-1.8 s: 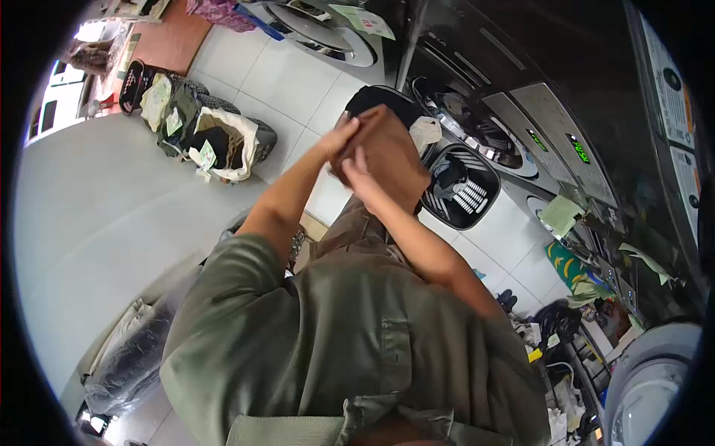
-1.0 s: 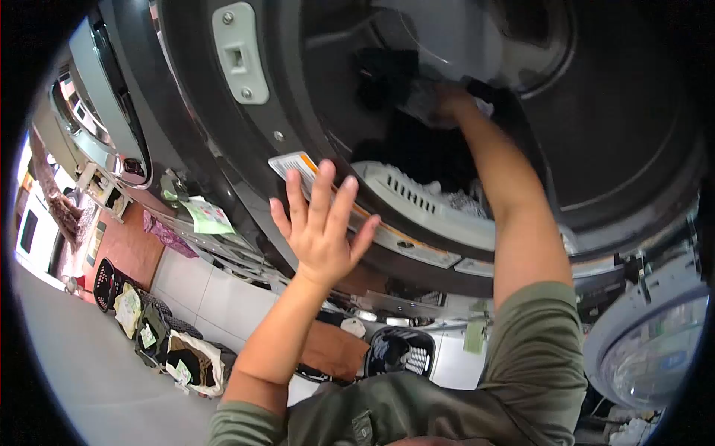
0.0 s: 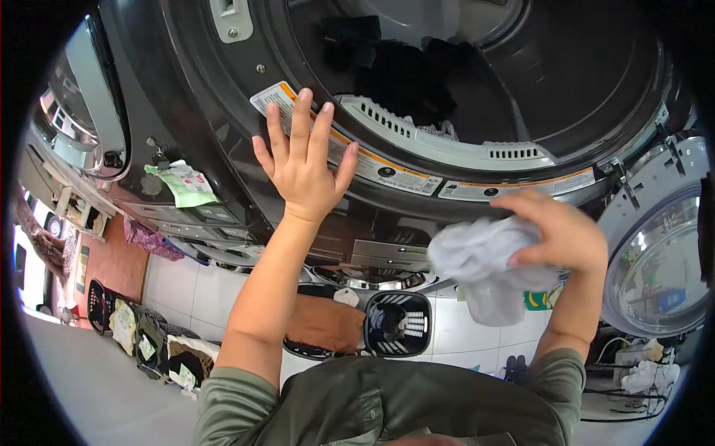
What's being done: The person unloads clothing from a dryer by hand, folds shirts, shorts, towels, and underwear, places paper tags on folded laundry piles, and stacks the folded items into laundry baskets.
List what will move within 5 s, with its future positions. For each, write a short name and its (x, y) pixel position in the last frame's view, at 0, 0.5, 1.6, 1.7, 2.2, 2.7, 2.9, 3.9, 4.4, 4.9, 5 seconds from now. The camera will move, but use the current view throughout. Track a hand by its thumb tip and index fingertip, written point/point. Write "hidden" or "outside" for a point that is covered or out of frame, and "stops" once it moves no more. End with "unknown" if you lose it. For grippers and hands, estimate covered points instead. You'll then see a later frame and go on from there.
light gray garment: (487, 262) (396, 318) (396, 318) (396, 318) (396, 318) (396, 318) (396, 318) (396, 318) (396, 318) hidden hidden
teal towel: (350, 42) (350, 36) (521, 362) (445, 384) (363, 368) (308, 317) (315, 335) stops
striped garment bunched with black cloth: hidden hidden hidden hidden hidden hidden hidden (548, 220) (446, 326) (391, 323) (391, 323)
left hand: (350, 141)/(330, 107) (341, 145)/(327, 113) (403, 373)/(416, 358) (369, 386)/(388, 366) (322, 354)/(328, 351) (277, 338)/(273, 336) (294, 286)/(283, 270) (476, 270)/(448, 201) (452, 304)/(454, 303) (324, 116)/(276, 76) (322, 104)/(280, 64)
right hand: (516, 241)/(506, 198) (352, 54)/(355, 45) (550, 412)/(591, 379) (552, 384)/(571, 355) (400, 341)/(395, 339) (352, 360)/(354, 348) (361, 334)/(348, 312) (631, 195)/(608, 176) (477, 331)/(466, 325) (531, 278)/(519, 262) (538, 194)/(522, 174)

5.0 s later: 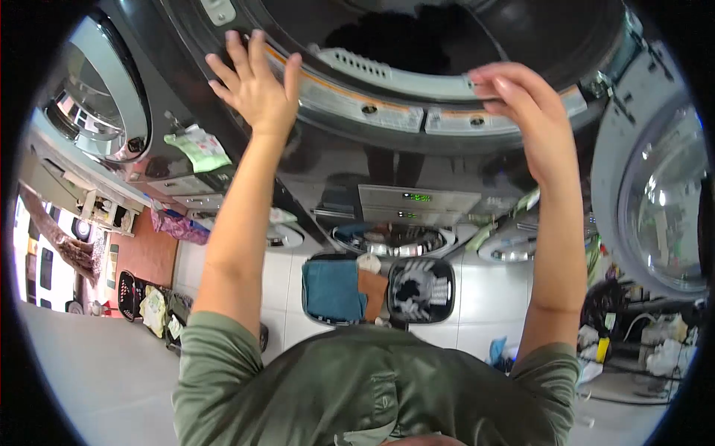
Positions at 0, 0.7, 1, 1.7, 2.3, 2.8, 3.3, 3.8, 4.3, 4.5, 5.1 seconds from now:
navy blue shorts: hidden (407, 53) (414, 54) (465, 259) (399, 269) (393, 259) (419, 253) (389, 305) (368, 276) (373, 336) (315, 303)
small pale gray cloth: hidden hidden (355, 28) (493, 226) hidden hidden hidden hidden hidden hidden hidden
left hand: (297, 55)/(259, 32) (289, 59)/(266, 36) (287, 60)/(265, 38) (462, 258)/(468, 243) (403, 263)/(424, 267) (405, 330)/(377, 273) (409, 299)/(404, 301) (344, 355)/(332, 344) (317, 337)/(315, 325) (334, 359)/(334, 353) (335, 335)/(330, 323)
right hand: (492, 88)/(476, 77) (379, 42)/(383, 44) (379, 33)/(382, 33) (493, 262)/(475, 262) (446, 309)/(444, 297) (405, 262)/(390, 264) (430, 284)/(434, 266) (435, 358)/(422, 342) (427, 326)/(424, 315) (417, 352)/(412, 347) (324, 312)/(324, 314)

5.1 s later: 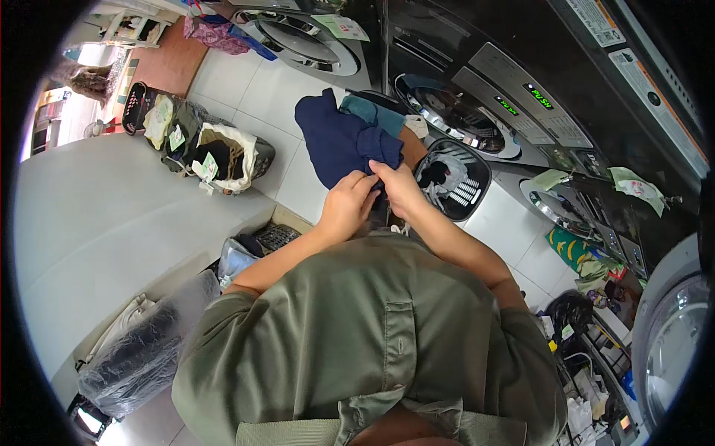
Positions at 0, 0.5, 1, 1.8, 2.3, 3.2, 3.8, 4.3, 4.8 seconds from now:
navy blue shorts: (346, 143) (372, 162) (387, 151) (379, 134) stops
left hand: (376, 194)/(377, 178) (358, 168)/(352, 148) (366, 149)/(365, 153) (320, 128)/(298, 116) unknown
right hand: (372, 160)/(368, 161) (363, 179)/(376, 157) (368, 192)/(378, 175) (434, 161)/(440, 156) unknown

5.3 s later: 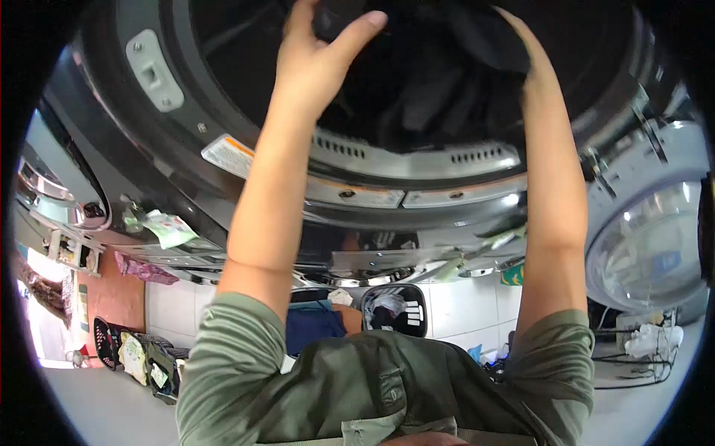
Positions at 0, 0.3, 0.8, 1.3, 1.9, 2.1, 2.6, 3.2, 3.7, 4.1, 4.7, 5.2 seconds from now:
dark blue underwear: hidden (438, 176) (428, 324) hidden hidden hidden hidden hidden (380, 312) stops
black shorts: (430, 78) (527, 280) (468, 343) (433, 330) (363, 389) (371, 403) (383, 374) (360, 397) (368, 368) (366, 344) (376, 377) (363, 383)
left hand: (385, 13)/outside (482, 296)/(495, 183) (430, 343)/(423, 326) (426, 316)/(425, 306) outside (337, 388)/(352, 357) (341, 391)/(341, 375) (358, 432)/(368, 398) (328, 400)/(335, 397) (336, 365)/(336, 352) (338, 410)/(335, 393) (337, 394)/(329, 391)
right hand: (478, 12)/(458, 15) (552, 233)/(540, 215) (485, 327)/(478, 311) (446, 329)/(437, 327) (445, 329)/(426, 328) (400, 356)/(381, 354) (419, 333)/(397, 333) (360, 371)/(365, 353) (420, 327)/(419, 316) (425, 353)/(428, 345) (415, 392)/(410, 380) (381, 387)/(382, 383)

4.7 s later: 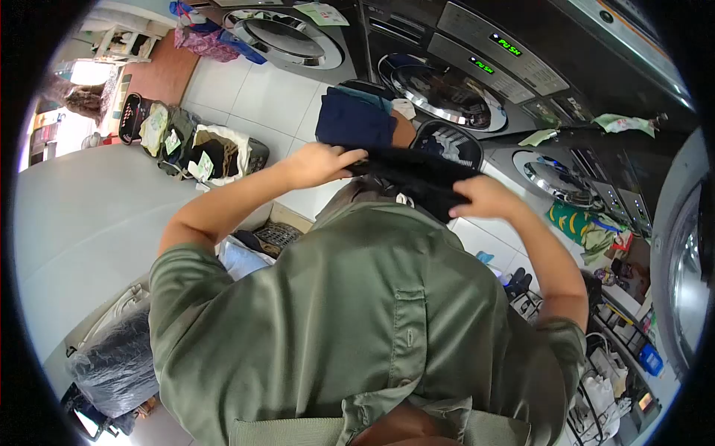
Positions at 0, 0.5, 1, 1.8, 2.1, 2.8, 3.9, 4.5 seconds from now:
navy blue shorts: (353, 122) (353, 122) (350, 108) (335, 108) (332, 123) (332, 105) (360, 116) (381, 128)
black shorts: (413, 175) (388, 178) (414, 157) (397, 123) (355, 95) (395, 101) stops
left hand: (349, 182)/(360, 156) (358, 168)/(350, 161) (372, 135)/(370, 128) (359, 143)/(363, 142) (353, 151)/(358, 148) (361, 129)/(365, 126) (364, 135)/(350, 112) (365, 134)/(351, 110)
right hand: (454, 211)/(454, 196) (412, 189)/(414, 189) (426, 168)/(429, 166) (398, 131)/(403, 130) (381, 101)/(389, 100) (422, 182)/(423, 185) (406, 110)/(407, 106) (396, 127)/(399, 118)

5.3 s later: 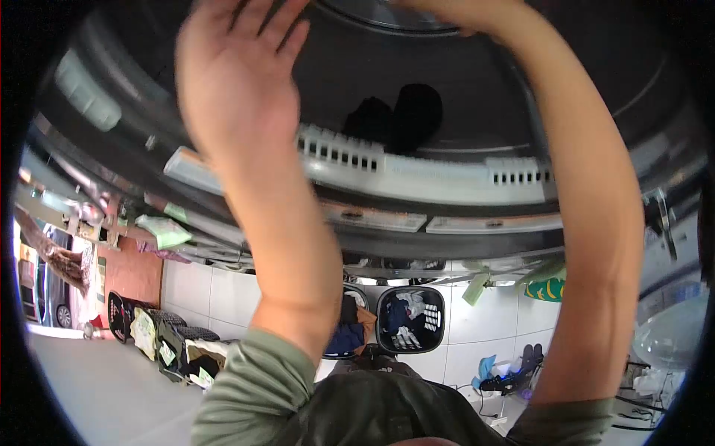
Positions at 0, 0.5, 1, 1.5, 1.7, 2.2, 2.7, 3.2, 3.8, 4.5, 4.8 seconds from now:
dark blue underwear: (397, 313) (397, 313) (397, 313) (397, 313) (397, 313) (397, 313) (397, 313) (397, 313) (400, 312) (411, 335) (409, 338)
bunch of dark socks: (397, 120) (371, 141) (542, 80) (414, 318) (414, 318) (414, 318) (414, 318) (414, 318) (411, 313) hidden hidden
left hand: (202, 2)/outside (196, 48)/(229, 16) (236, 7)/outside (404, 234)/(425, 201) (506, 315)/(520, 304) (523, 284)/(531, 271) (505, 308)/(506, 294) (384, 368)/(380, 365) (400, 312)/(398, 305) (422, 347)/(424, 341) (428, 349)/(429, 339)
right hand: (405, 0)/outside (357, 140)/(376, 103) (541, 68)/(539, 7) (496, 312)/(521, 299) (527, 276)/(563, 273) (562, 296)/(556, 289) (557, 296)/(559, 284) (500, 369)/(498, 367) (415, 314)/(415, 310) (405, 313)/(405, 310) (394, 311)/(392, 310)

